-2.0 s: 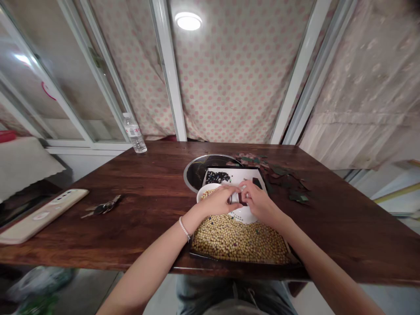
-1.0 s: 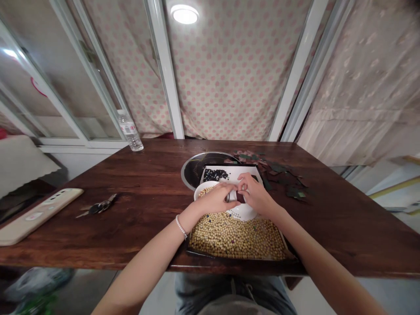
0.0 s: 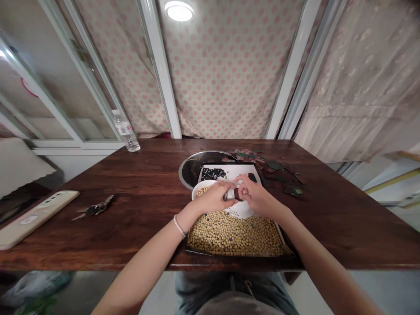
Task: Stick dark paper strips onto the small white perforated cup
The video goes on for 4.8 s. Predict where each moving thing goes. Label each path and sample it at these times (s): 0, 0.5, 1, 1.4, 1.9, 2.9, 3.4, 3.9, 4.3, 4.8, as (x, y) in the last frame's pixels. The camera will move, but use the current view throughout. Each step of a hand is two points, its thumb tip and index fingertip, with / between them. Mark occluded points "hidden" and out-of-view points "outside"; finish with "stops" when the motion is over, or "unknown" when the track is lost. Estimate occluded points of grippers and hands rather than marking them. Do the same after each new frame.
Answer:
right hand: (246, 196)/(234, 185) (243, 190)/(237, 180) (246, 196)/(241, 188) (244, 190)/(239, 181) (245, 186)/(252, 177) (230, 192)/(232, 186) (248, 193)/(249, 187) (244, 195)/(247, 187) (243, 193)/(249, 184) (241, 190)/(246, 187)

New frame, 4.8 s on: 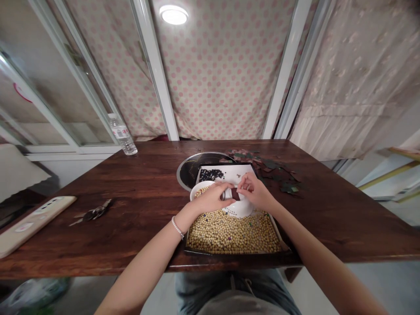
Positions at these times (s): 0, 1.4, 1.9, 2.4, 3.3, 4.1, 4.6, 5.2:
right hand: (238, 190)/(243, 187) (240, 193)/(240, 193) (240, 193)/(240, 193) (241, 195)/(241, 195) (243, 193)/(240, 192) (241, 190)/(236, 184) (242, 195)/(240, 191) (240, 190)/(240, 187)

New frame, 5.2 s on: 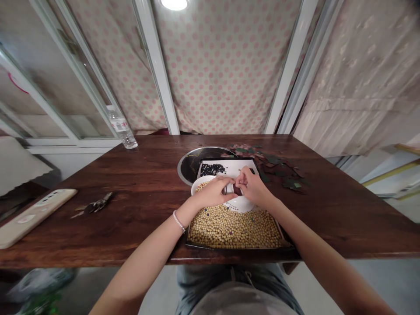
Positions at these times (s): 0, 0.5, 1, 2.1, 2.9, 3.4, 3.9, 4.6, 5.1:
dark reddish-brown paper strip: (237, 189) (234, 189) (235, 189) (205, 155) (216, 163) (234, 187) stops
left hand: (237, 196)/(238, 186) (233, 197)/(236, 185) (233, 197)/(236, 184) (208, 161)/(201, 154) (218, 171)/(213, 156) (233, 198)/(233, 184) (236, 199)/(236, 185) stops
right hand: (241, 185)/(242, 182) (238, 188)/(240, 184) (239, 187)/(245, 181) (227, 174)/(235, 168) (229, 230)/(226, 235) (240, 204)/(239, 212) (239, 189)/(234, 193) (238, 186)/(232, 183) (240, 187)/(240, 187)

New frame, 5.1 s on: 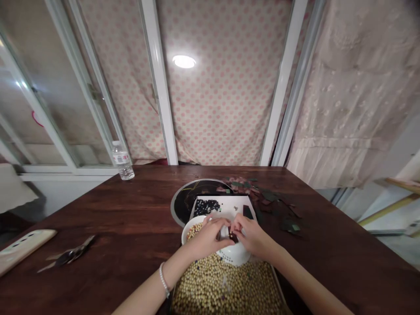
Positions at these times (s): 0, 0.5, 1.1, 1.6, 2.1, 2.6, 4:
right hand: (238, 233)/(238, 234) (238, 232)/(240, 232) (239, 233)/(240, 232) (237, 234)/(228, 221) (233, 235)/(221, 219) (235, 234)/(226, 231) (240, 235)/(232, 227)

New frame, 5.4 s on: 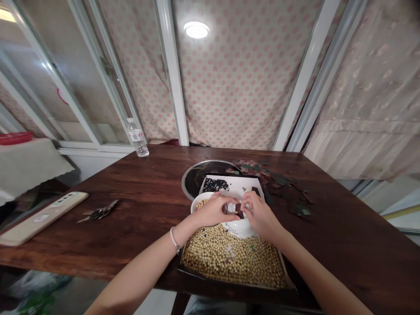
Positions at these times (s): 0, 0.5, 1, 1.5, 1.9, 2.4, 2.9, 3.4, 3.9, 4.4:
right hand: (246, 210)/(242, 203) (246, 211)/(243, 203) (246, 210)/(242, 206) (245, 211)/(241, 208) (248, 209)/(243, 208) (247, 209)/(242, 206) (247, 209)/(243, 207) (245, 210)/(239, 211) (243, 210)/(235, 201) (244, 208)/(238, 194)

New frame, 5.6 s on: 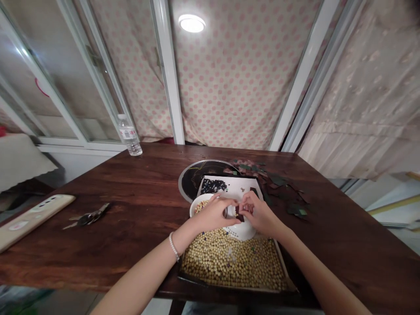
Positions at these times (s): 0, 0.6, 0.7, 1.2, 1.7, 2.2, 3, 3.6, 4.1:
right hand: (243, 212)/(242, 205) (243, 213)/(246, 211) (245, 210)/(248, 210) (244, 211)/(245, 210) (234, 209)/(234, 214) (239, 214)/(239, 214) (246, 211)/(244, 208) (242, 213)/(241, 207) (243, 214)/(241, 211)

